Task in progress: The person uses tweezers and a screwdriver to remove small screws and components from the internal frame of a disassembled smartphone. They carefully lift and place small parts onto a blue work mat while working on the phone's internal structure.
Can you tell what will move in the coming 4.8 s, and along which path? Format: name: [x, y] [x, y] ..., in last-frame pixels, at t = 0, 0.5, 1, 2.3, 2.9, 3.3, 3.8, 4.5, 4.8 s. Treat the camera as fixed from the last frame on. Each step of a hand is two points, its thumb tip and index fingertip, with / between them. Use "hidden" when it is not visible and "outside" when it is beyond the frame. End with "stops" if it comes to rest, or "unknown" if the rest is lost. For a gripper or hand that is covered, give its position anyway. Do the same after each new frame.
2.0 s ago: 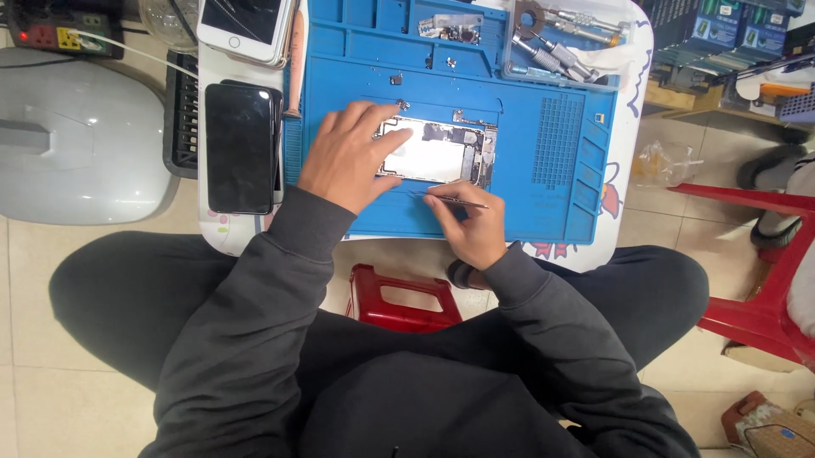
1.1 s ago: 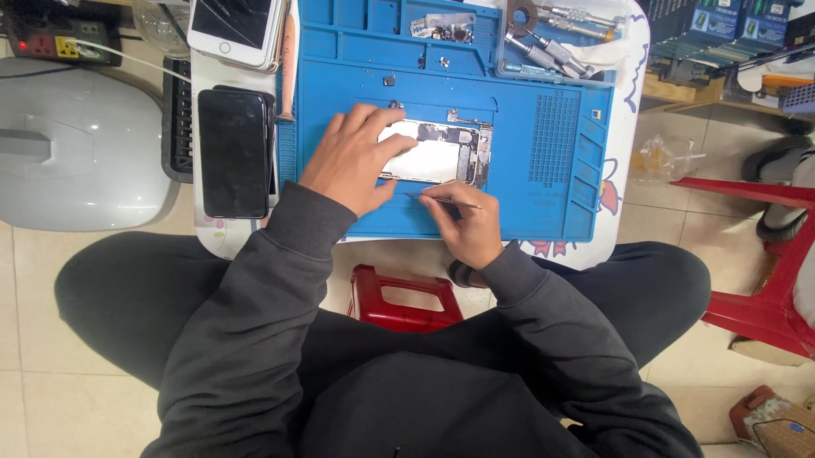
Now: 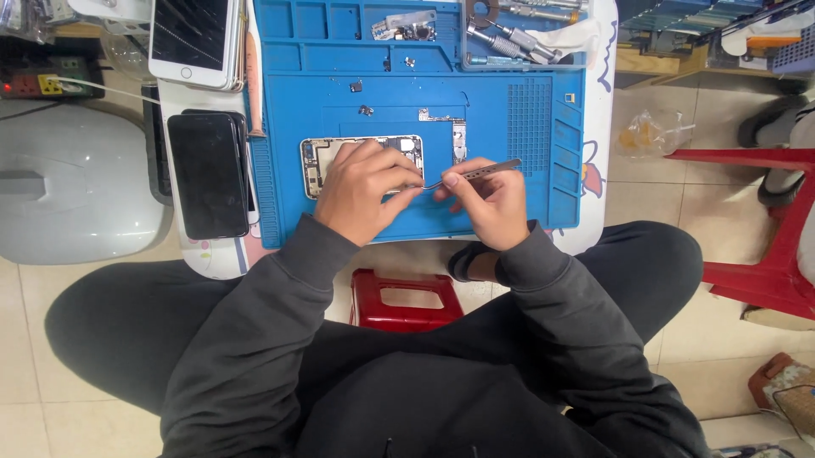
metal tweezers: [476, 173] [483, 163] [497, 206] [465, 151] [451, 156] stops
left hand: [419, 188]/[420, 184] [420, 175]/[422, 177] [428, 173]/[432, 171] [415, 198]/[399, 162] stops
right hand: [446, 175]/[441, 178] [456, 166]/[450, 168] [460, 186]/[459, 190] [438, 148]/[433, 147] [426, 152]/[420, 152] stops

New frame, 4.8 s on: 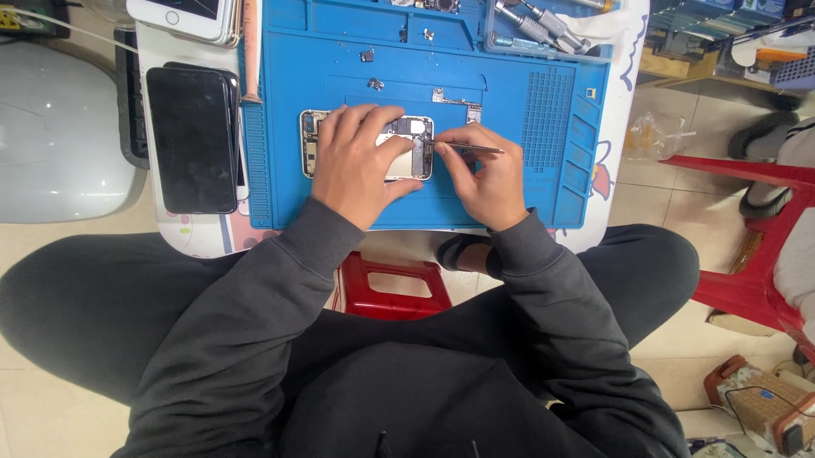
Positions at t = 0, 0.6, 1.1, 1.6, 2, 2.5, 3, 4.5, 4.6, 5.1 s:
metal tweezers: [466, 146] [468, 145] [468, 146] [466, 144] [470, 143] [466, 143] [465, 149] [509, 146] [533, 149] [534, 168]
right hand: [439, 142]/[433, 141] [443, 141]/[437, 141] [440, 140]/[434, 139] [439, 141]/[434, 140] [443, 139]/[436, 139] [439, 139]/[434, 138] [442, 144]/[436, 143] [481, 142]/[482, 134] [517, 137]/[513, 128] [548, 162]/[540, 145]

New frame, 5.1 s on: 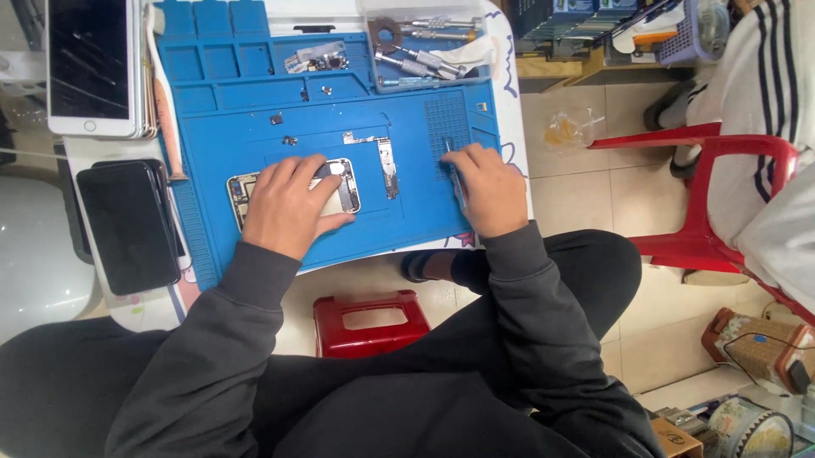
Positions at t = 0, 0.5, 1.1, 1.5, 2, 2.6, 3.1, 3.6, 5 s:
silver precision screwdriver: [430, 61] [430, 61] [430, 61] [430, 62] [432, 64] [459, 53] [517, 65] [470, 146] [388, 152]
left hand: [348, 213]/[335, 182] [358, 220]/[344, 188] [357, 220]/[342, 184] [361, 217]/[345, 179] stops
right hand: [459, 173]/[447, 160] [460, 177]/[446, 168] [460, 57]/[459, 47] [441, 63]/[444, 61] [435, 73]/[441, 62] [450, 45]/[444, 42] [490, 48]/[491, 48] [456, 148]/[455, 138] [364, 163]/[365, 157]

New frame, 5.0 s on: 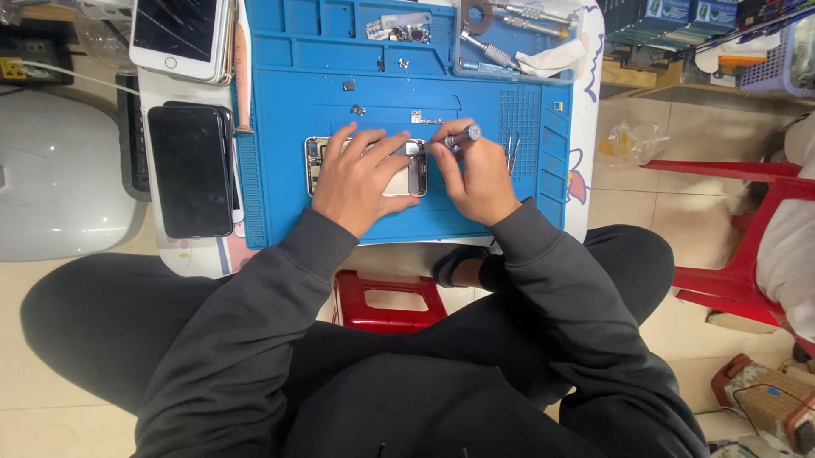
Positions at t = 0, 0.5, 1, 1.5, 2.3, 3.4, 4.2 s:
silver precision screwdriver: [460, 137] [448, 144] [444, 144] [438, 150] [413, 150] [430, 141] [459, 150]
right hand: [435, 144]/[436, 139] [428, 150]/[429, 143] [424, 151]/[426, 144] [419, 155]/[423, 146] [412, 136]/[418, 135] [430, 127]/[429, 125] [449, 149]/[455, 141]

